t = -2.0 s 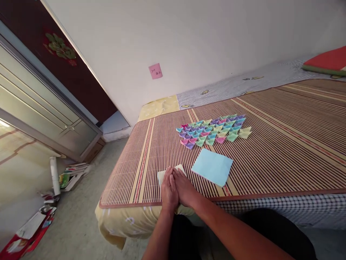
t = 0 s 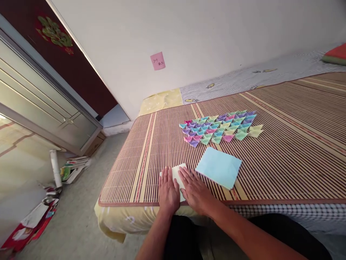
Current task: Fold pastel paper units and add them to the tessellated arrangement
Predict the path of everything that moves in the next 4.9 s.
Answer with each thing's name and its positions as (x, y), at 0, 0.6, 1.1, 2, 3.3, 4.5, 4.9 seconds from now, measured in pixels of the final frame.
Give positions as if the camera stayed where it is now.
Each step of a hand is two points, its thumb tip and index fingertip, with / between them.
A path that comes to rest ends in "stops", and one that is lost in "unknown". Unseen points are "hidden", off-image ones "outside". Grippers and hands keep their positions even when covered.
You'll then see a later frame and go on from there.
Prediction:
stack of multicolored pastel paper: (175, 182) (179, 186) (175, 184) (176, 188) (160, 221) (163, 235) (166, 224)
lavender paper sheet: hidden hidden hidden hidden (175, 182) (158, 232) (167, 215)
left hand: (173, 178)/(170, 167) (174, 176)/(171, 166) (160, 178)/(162, 181) (169, 198)/(167, 201) (158, 222)/(150, 205) (158, 214)/(160, 202) (163, 214)/(164, 201)
right hand: (182, 185)/(176, 170) (190, 201)/(183, 183) (186, 173)/(188, 169) (183, 178)/(185, 172) (178, 175)/(180, 169) (162, 216)/(150, 212) (177, 196)/(166, 186)

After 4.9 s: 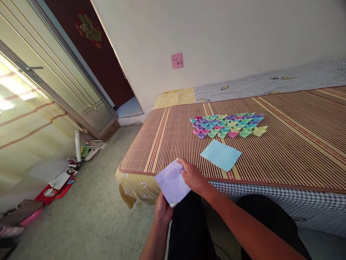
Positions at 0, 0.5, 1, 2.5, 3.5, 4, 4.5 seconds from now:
stack of multicolored pastel paper: (173, 186) (174, 184) (173, 182) (177, 173) (178, 145) stops
lavender paper sheet: (173, 183) (174, 181) (174, 177) (179, 173) (180, 150) hidden hidden
left hand: (170, 184)/(171, 176) (161, 180)/(170, 175) (172, 182)/(172, 177) (175, 174)/(172, 166) (162, 140)/(169, 141) (158, 141)/(170, 144) unknown
right hand: (183, 171)/(175, 162) (184, 168)/(178, 161) (176, 190)/(170, 182) (183, 168)/(185, 156) (183, 148)/(182, 145) (181, 150)/(178, 146) (181, 149)/(178, 145)

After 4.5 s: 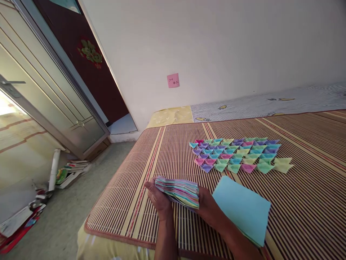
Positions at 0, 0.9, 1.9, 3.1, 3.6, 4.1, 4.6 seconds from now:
stack of multicolored pastel paper: (177, 193) (188, 186) (196, 192) (201, 177) (181, 183) (185, 189) (186, 190)
lavender paper sheet: hidden (189, 191) (199, 195) (201, 178) (183, 194) (187, 200) (187, 202)
right hand: (181, 199)/(176, 189) (190, 193)/(186, 186) (198, 176)/(195, 178) (207, 171)/(205, 165) (196, 184)/(194, 172) (189, 189)/(188, 178) (191, 195)/(186, 183)

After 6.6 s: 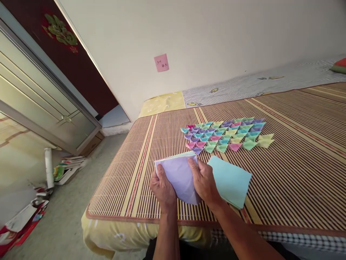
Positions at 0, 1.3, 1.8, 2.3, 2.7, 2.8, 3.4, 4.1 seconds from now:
stack of multicolored pastel paper: (178, 176) (183, 160) (177, 164) (175, 171) (174, 172) (174, 173) (169, 180) (177, 175)
lavender paper sheet: (179, 178) (183, 162) (179, 170) (179, 177) (175, 176) (174, 176) (169, 183) (178, 178)
left hand: (159, 164)/(168, 167) (182, 173)/(177, 159) (167, 166)/(166, 160) (172, 172)/(168, 167) (169, 169)/(167, 165) (167, 166)/(165, 165) (156, 164)/(160, 168) (159, 167)/(164, 166)
right hand: (189, 158)/(192, 173) (192, 156)/(195, 150) (183, 167)/(183, 158) (180, 172)/(181, 167) (180, 170)/(179, 167) (181, 168)/(179, 167) (179, 169)/(175, 172) (193, 158)/(193, 167)

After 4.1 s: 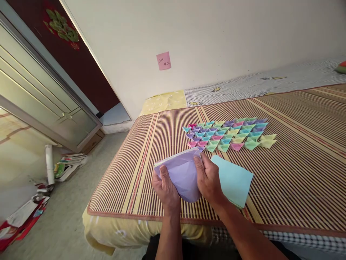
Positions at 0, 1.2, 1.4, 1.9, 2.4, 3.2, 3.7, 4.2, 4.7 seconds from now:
stack of multicolored pastel paper: (180, 173) (182, 174) (174, 174) (164, 175) (172, 184) (175, 192) stops
lavender paper sheet: (181, 176) (184, 176) (175, 174) (164, 177) (172, 186) (180, 195) stops
thin stack of light blue paper: (232, 181) (232, 181) (232, 181) (232, 181) (232, 181) (225, 180) (233, 190) (283, 219) (269, 201)
left hand: (161, 165)/(166, 164) (161, 163)/(168, 167) (155, 159)/(162, 167) (154, 161)/(152, 156) (173, 176)/(174, 165) (179, 175)/(174, 163) (178, 174)/(175, 162) (240, 195)/(227, 179) (243, 195)/(233, 184)
right hand: (195, 156)/(195, 166) (190, 158)/(189, 163) (179, 166)/(179, 164) (173, 169)/(174, 161) (177, 176)/(178, 168) (225, 165)/(226, 159) (226, 171)/(225, 166) (260, 192)/(255, 190) (257, 191)/(248, 182)

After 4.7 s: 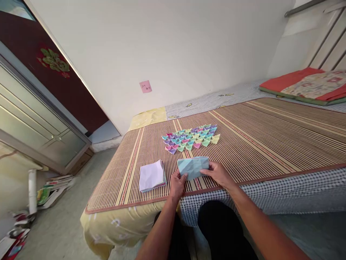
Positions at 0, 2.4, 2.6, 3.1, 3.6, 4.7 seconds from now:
thin stack of light blue paper: (193, 168) (155, 175) stops
single light blue paper sheet: hidden (156, 174) (156, 174) (154, 173) (169, 151) (173, 147)
left hand: (190, 171)/(190, 168) (136, 175)/(145, 171) (134, 177)/(145, 172) (133, 177)/(142, 174) (157, 152)/(159, 150) (162, 147)/(162, 153)
right hand: (198, 168)/(198, 166) (153, 191)/(150, 184) (153, 189)/(151, 184) (153, 181)/(155, 182) (179, 143)/(177, 146) (181, 144)/(187, 149)

